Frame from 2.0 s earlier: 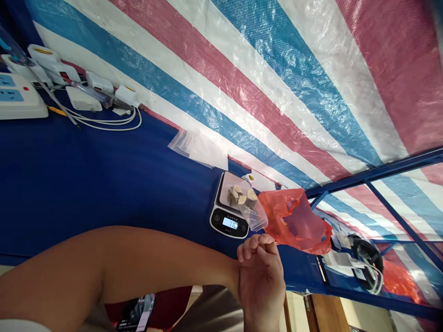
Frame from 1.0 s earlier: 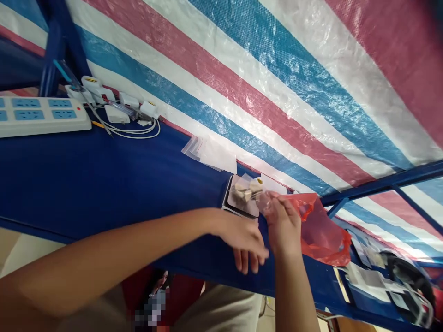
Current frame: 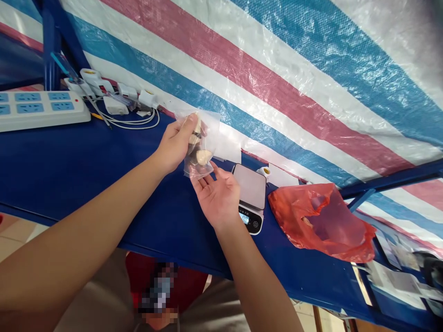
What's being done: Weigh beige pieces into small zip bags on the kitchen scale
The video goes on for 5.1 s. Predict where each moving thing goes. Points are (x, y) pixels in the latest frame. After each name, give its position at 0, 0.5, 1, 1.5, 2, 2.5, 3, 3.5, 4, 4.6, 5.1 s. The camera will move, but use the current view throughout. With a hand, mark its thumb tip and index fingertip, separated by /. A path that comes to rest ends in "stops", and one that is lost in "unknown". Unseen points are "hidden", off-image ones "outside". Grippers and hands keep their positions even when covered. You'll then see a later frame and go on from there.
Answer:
small clear zip bag: (201, 145) (201, 147) (192, 142) (195, 142) (193, 137) (195, 144) (177, 208) (169, 217) (171, 211) (192, 210) (191, 209)
handful of beige root slices: (201, 158) (198, 173) (199, 188) (199, 188) (197, 185) (208, 185) (235, 213) (228, 210) (232, 197) (227, 183) (223, 187)
small cluster of beige slices: (197, 129) (196, 132) (186, 130) (191, 169) (179, 165) stops
left hand: (196, 110)/(205, 131) (196, 108)/(207, 130) (184, 103)/(193, 115) (183, 102)/(194, 121) (162, 94)/(182, 115) (165, 108)/(187, 118) (193, 127)/(209, 166) (219, 194)/(229, 207) (225, 184)/(225, 205) (235, 175)/(239, 188) (237, 178)/(246, 184)
right hand: (217, 169)/(213, 163) (212, 165)/(205, 162) (199, 167)/(197, 171) (198, 173)/(194, 177) (198, 168)/(198, 169) (208, 167)/(208, 171) (216, 204)/(224, 205) (211, 208)/(214, 214) (223, 180)/(221, 183) (224, 172)/(230, 166) (226, 176)/(226, 173)

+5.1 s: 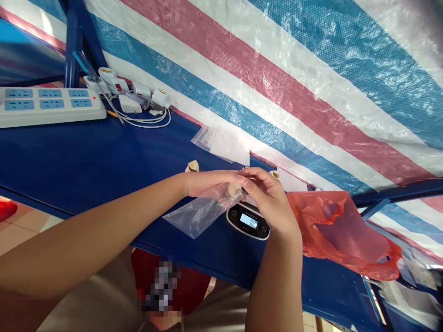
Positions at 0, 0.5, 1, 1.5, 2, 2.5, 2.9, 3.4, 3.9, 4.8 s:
small clear zip bag: (202, 210) (201, 214) (206, 206) (211, 202) (219, 195) (213, 197) (207, 186) (266, 188) (269, 202) (272, 203)
handful of beige root slices: (235, 190) (233, 189) (234, 187) (233, 184) (234, 180) (228, 194) (206, 196) (256, 187) (263, 199) (262, 198)
left hand: (250, 181)/(257, 187) (249, 176)/(254, 188) (247, 174)/(243, 191) (247, 172)/(244, 184) (242, 160)/(240, 175) (227, 178)/(234, 180) (228, 168)/(229, 170) (241, 167)/(242, 161) (236, 155)/(231, 158) (239, 165)/(233, 169)
right hand: (240, 179)/(238, 176) (232, 195)/(239, 183) (236, 182)/(241, 173) (237, 180)/(242, 170) (248, 173)/(250, 176) (247, 174)/(247, 177) (235, 182)/(235, 180) (304, 177)/(309, 173) (306, 216)/(313, 214) (330, 228)/(327, 220)

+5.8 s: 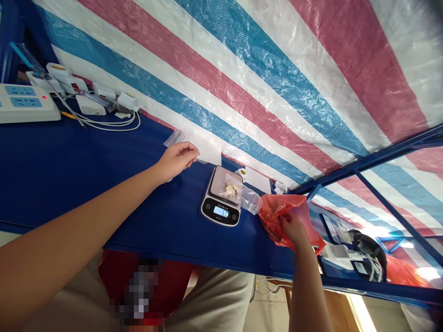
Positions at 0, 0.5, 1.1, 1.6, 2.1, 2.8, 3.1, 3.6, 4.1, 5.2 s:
beige slice with dark rim: hidden (283, 218) (292, 218) (250, 189) (235, 187) (235, 187) (235, 187) (235, 187) (235, 187) hidden
beige slice with dark rim: hidden hidden hidden hidden hidden hidden (269, 218) (261, 216) (253, 215) (237, 187)
left hand: (200, 155)/(196, 158) (199, 156)/(195, 157) (199, 157)/(196, 158) (204, 163)/(201, 166) (205, 165)/(202, 169) (203, 162)/(200, 166) stops
right hand: (282, 217)/(280, 217) (281, 220)/(276, 218) (293, 217)/(288, 219) (262, 193)/(252, 191) (248, 189)/(239, 183) (264, 191)/(265, 192) (262, 201)/(266, 207) (261, 215)/(265, 206) (253, 214)/(257, 210) (235, 189)/(236, 191)

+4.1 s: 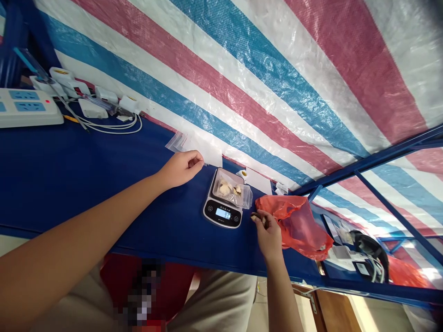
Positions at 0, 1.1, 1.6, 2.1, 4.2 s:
beige slice with dark rim: (255, 217) (239, 189) (241, 184) (238, 192) (238, 192)
left hand: (204, 164)/(200, 168) (204, 165)/(200, 169) (234, 183)/(241, 177) (129, 319)/(137, 326) unknown
right hand: (255, 215)/(258, 211) (237, 191)/(238, 192) (244, 185)/(241, 192) (262, 203)/(257, 206) (255, 251)/(261, 242)

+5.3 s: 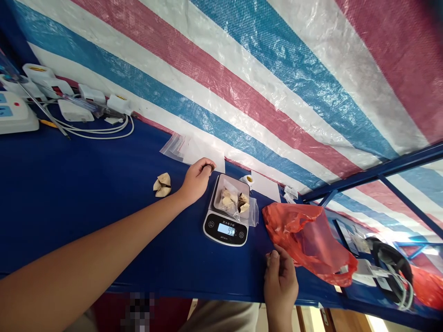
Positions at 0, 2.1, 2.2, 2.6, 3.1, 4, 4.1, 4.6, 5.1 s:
small clear zip bag: (237, 205) (237, 205) (237, 205) (237, 205) (237, 205) (231, 198) (231, 197) (259, 212) (242, 208)
beige slice with dark rim: (244, 204) (244, 204) (244, 204) (244, 204) (244, 204) (279, 183) (281, 183) (294, 187) (264, 202)
beige wedge with dark rim: (269, 258) (346, 285) (345, 243) hidden hidden hidden hidden hidden hidden
left hand: (211, 168)/(214, 170) (284, 315)/(288, 303) (270, 307)/(269, 303) (261, 317)/(261, 303) (264, 318)/(261, 304) (254, 235)/(265, 199) (253, 230)/(263, 202) (263, 215)/(269, 198) (250, 214)/(259, 182)
right hand: (275, 251)/(272, 249) (353, 268)/(345, 263) (333, 239)/(332, 238) (264, 212)/(263, 207) (247, 208)/(243, 204) (273, 188)/(276, 186) (275, 188)/(277, 186) (285, 191)/(289, 188) (261, 202)/(265, 208)

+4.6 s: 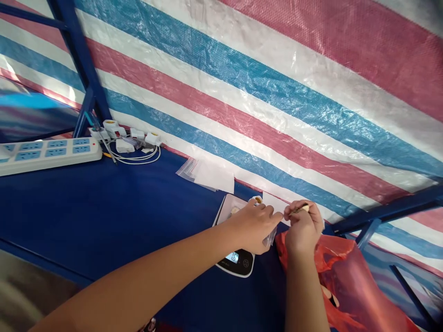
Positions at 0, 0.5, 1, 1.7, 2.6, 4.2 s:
small clear zip bag: (266, 236) (238, 226) (235, 220) (258, 220) hidden (239, 216)
beige slice with dark rim: (303, 208) (254, 219) (249, 225) hidden hidden hidden
left hand: (270, 240)/(278, 221) (246, 233)/(254, 199) (244, 239)/(258, 204) (258, 232)/(285, 203) (213, 175)/(210, 180) (213, 175)/(210, 181)
right hand: (294, 213)/(297, 209) (252, 219)/(252, 225) (247, 223)/(240, 221) (292, 212)/(287, 207) unknown

